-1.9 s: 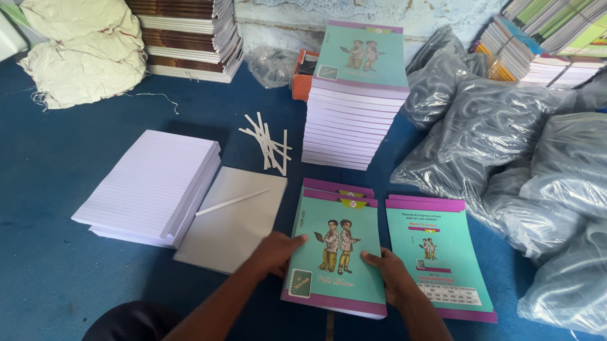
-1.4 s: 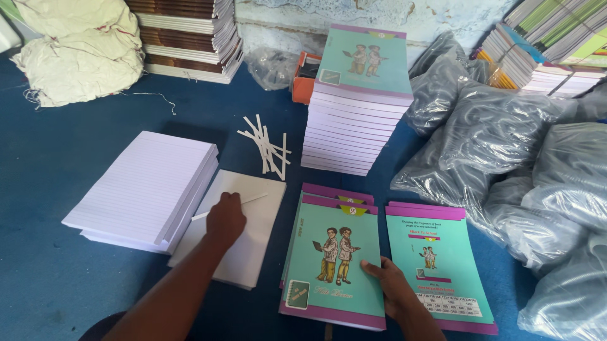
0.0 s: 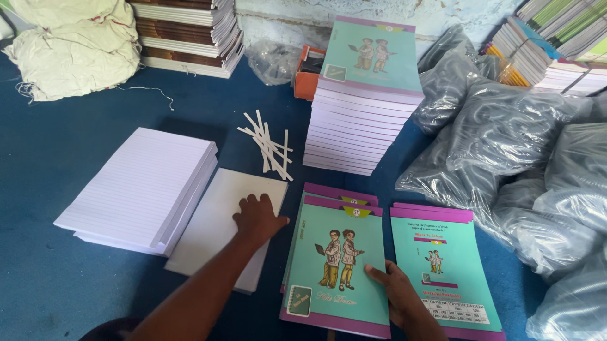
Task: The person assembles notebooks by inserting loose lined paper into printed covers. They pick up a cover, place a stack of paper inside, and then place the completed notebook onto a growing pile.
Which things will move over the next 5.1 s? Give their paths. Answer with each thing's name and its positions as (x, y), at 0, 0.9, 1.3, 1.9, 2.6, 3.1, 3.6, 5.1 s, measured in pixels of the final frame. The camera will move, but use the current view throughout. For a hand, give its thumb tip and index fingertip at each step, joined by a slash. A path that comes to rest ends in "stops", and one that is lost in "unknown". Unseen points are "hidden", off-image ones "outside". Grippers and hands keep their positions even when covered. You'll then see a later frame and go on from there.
teal notebook with lined pages: (339, 264) (338, 264) (340, 262) (340, 261) (341, 264) (340, 262) (340, 262) (346, 227)
clear plastic sheet: (228, 228) (230, 229) (235, 227) (237, 229) (319, 261) (322, 258) (329, 260) hidden
left hand: (286, 223)/(264, 206) (271, 223)/(258, 221) (260, 212)/(257, 218) (270, 205)/(263, 210) (369, 248)/(354, 240) (312, 255)/(292, 224) (312, 264)/(289, 234) (309, 205)/(270, 164)
right hand: (367, 266)/(371, 265) (367, 265)/(370, 264) (370, 266)/(375, 261) (370, 265)/(374, 261) (368, 265)/(371, 261) (366, 265)/(369, 261) (367, 264)/(369, 261) (363, 221)/(357, 195)

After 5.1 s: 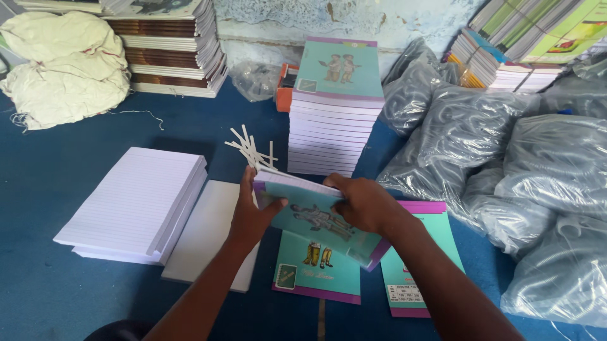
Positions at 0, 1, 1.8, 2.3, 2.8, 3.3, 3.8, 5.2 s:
left hand: (286, 200)/(249, 165) (268, 209)/(269, 191) (267, 211)/(270, 203) (265, 214)/(266, 198) (264, 211)/(265, 199) (268, 212)/(268, 199) (263, 213)/(268, 207) (265, 214)/(271, 209)
right hand: (334, 209)/(327, 187) (372, 218)/(380, 187) (374, 225)/(371, 215) (378, 222)/(375, 205) (385, 218)/(376, 208) (380, 204)/(373, 209) (376, 220)/(373, 214) (334, 206)/(333, 170)

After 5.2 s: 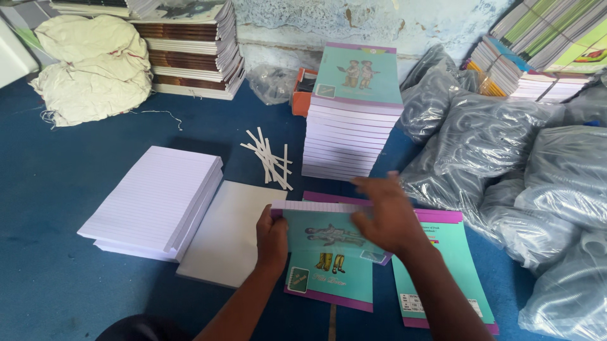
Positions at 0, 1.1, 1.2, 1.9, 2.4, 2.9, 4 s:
teal notebook with lined pages: (332, 232) (337, 207) (333, 203) (353, 211) (350, 221) (349, 220) (348, 216)
left hand: (283, 220)/(289, 215) (302, 223)/(294, 205) (307, 213)/(302, 199) (322, 211)/(313, 203) (317, 225)/(309, 210) stops
right hand: (355, 214)/(355, 178) (348, 200)/(344, 188) (353, 197)/(349, 188) (373, 221)/(371, 219) (371, 232)/(379, 221) stops

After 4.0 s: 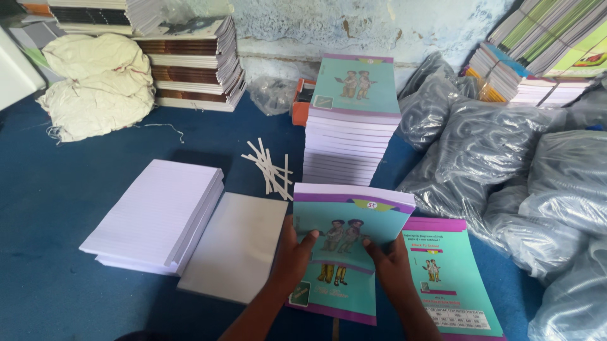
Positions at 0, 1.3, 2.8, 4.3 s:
teal notebook with lined pages: (346, 225) (344, 226) (348, 196) (353, 78)
left hand: (316, 233)/(307, 219) (310, 239)/(300, 231) (309, 195)/(304, 190) (323, 68)/(315, 73)
right hand: (367, 242)/(376, 227) (383, 251)/(379, 241) (399, 216)/(392, 210) (395, 74)/(393, 82)

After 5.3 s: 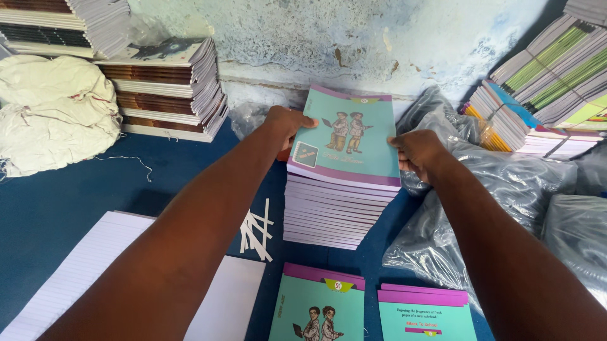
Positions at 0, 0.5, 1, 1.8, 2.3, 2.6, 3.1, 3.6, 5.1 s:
left hand: (315, 122)/(303, 120) (315, 123)/(307, 121) (316, 125)/(306, 125) (316, 128)/(301, 122) (316, 127)/(306, 122) (317, 130)/(303, 123) (311, 112)/(304, 126) (284, 142)/(282, 150) outside
right hand: (389, 139)/(390, 147) (386, 140)/(390, 146) (389, 141)/(391, 148) (387, 140)/(392, 146) (387, 142)/(392, 154) (388, 142)/(391, 159) (396, 134)/(389, 149) (413, 151)/(412, 162) outside

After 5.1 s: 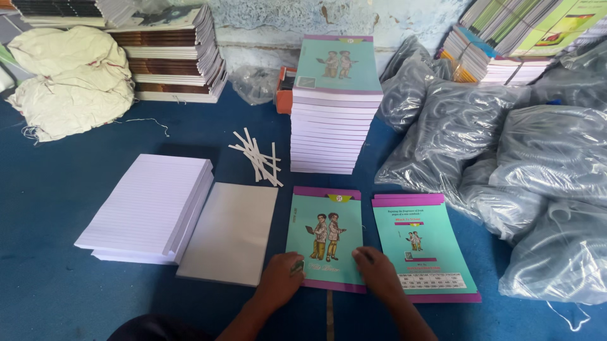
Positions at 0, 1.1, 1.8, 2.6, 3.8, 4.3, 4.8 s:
left hand: (303, 274)/(300, 257) (287, 267)/(283, 255) (196, 227)/(170, 206) (179, 226)/(162, 219) (161, 220)/(152, 210) (163, 220)/(154, 212) (173, 222)/(154, 209)
right hand: (356, 253)/(358, 254) (344, 274)/(351, 261) (344, 271)/(349, 259) (343, 268)/(349, 258) (314, 235)/(317, 229) (198, 189)/(202, 198) (162, 197)/(170, 211)

